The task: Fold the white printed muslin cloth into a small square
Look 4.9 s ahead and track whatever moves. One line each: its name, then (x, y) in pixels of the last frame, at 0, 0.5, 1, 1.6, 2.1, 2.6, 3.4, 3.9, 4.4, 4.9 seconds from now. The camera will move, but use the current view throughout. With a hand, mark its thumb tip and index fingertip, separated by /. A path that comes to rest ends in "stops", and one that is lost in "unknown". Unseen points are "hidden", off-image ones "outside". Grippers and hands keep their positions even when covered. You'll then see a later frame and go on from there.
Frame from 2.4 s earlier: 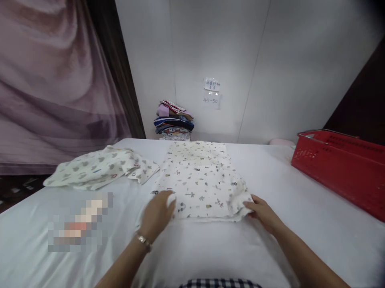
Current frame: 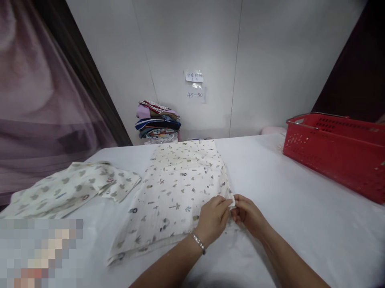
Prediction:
white printed muslin cloth: (179, 194) (179, 192) (191, 191) (183, 194) (180, 200) (181, 199) (178, 194) stops
left hand: (227, 209)/(233, 203) (216, 216)/(225, 206) (140, 227)/(151, 213) (112, 248)/(119, 233) (115, 267)/(122, 247) (113, 263)/(116, 258) (109, 255)/(112, 241) (104, 255)/(109, 247) unknown
right hand: (233, 201)/(234, 204) (239, 195)/(237, 199) (246, 195)/(247, 196) (239, 186)/(243, 185) (233, 183)/(239, 181) (239, 185)/(243, 183) (235, 187)/(240, 187) (239, 209)/(245, 208) (240, 221)/(244, 220) (240, 220)/(246, 219)

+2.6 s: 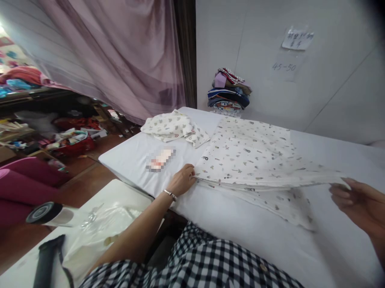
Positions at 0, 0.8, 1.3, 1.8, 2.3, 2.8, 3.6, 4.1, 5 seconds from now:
white printed muslin cloth: (256, 164) (251, 160) (247, 160) (241, 160) (243, 160) (243, 159) (243, 160) (245, 160) (248, 167)
left hand: (193, 179)/(195, 177) (190, 173)/(190, 167) (189, 171)/(189, 169) unknown
right hand: (341, 183)/(348, 184) (334, 182)/(337, 186) (318, 205)/(325, 209) (306, 216)/(311, 218) (306, 215)/(313, 218) (309, 209)/(316, 211) (302, 215)/(311, 220) (301, 212)/(311, 217) (338, 227)/(332, 215)

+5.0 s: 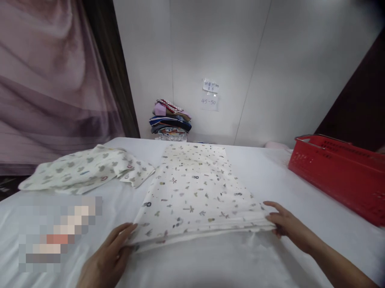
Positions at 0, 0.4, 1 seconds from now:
left hand: (128, 245)/(136, 227) (129, 254)/(142, 241) unknown
right hand: (266, 220)/(262, 210) (268, 226)/(262, 223) (254, 221)/(248, 222)

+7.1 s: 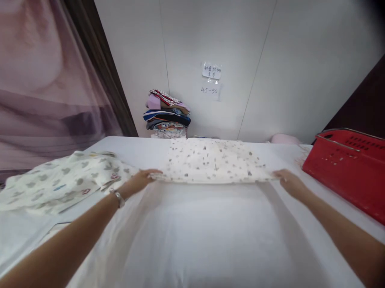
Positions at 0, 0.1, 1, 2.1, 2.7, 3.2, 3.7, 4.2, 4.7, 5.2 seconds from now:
white printed muslin cloth: (214, 162) (212, 169) (206, 189) (208, 192) stops
right hand: (283, 177)/(275, 173) (280, 191)/(270, 186) (320, 239)/(313, 232) (256, 232)/(251, 226) (254, 230)/(251, 231) (253, 235)/(246, 229) (255, 227)/(248, 222) (251, 225)/(244, 221) (254, 224)/(247, 220) (255, 225)/(249, 222)

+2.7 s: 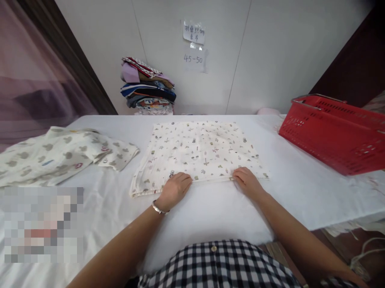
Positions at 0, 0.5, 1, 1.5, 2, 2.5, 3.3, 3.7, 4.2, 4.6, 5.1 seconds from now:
left hand: (191, 182)/(193, 181) (190, 185)/(192, 182) (188, 181)/(190, 179) (185, 177)/(186, 178) (184, 179)/(188, 177) (182, 178)/(187, 177) (186, 182)/(189, 173) (186, 181)/(189, 173) (179, 180)/(189, 170) (178, 179)/(188, 169) (178, 182)/(190, 172)
right hand: (235, 176)/(232, 178) (234, 180)/(229, 177) (235, 174)/(231, 173) stops

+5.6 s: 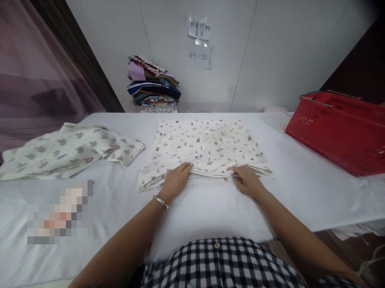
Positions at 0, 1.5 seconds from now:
left hand: (189, 174)/(193, 166) (193, 177)/(194, 178)

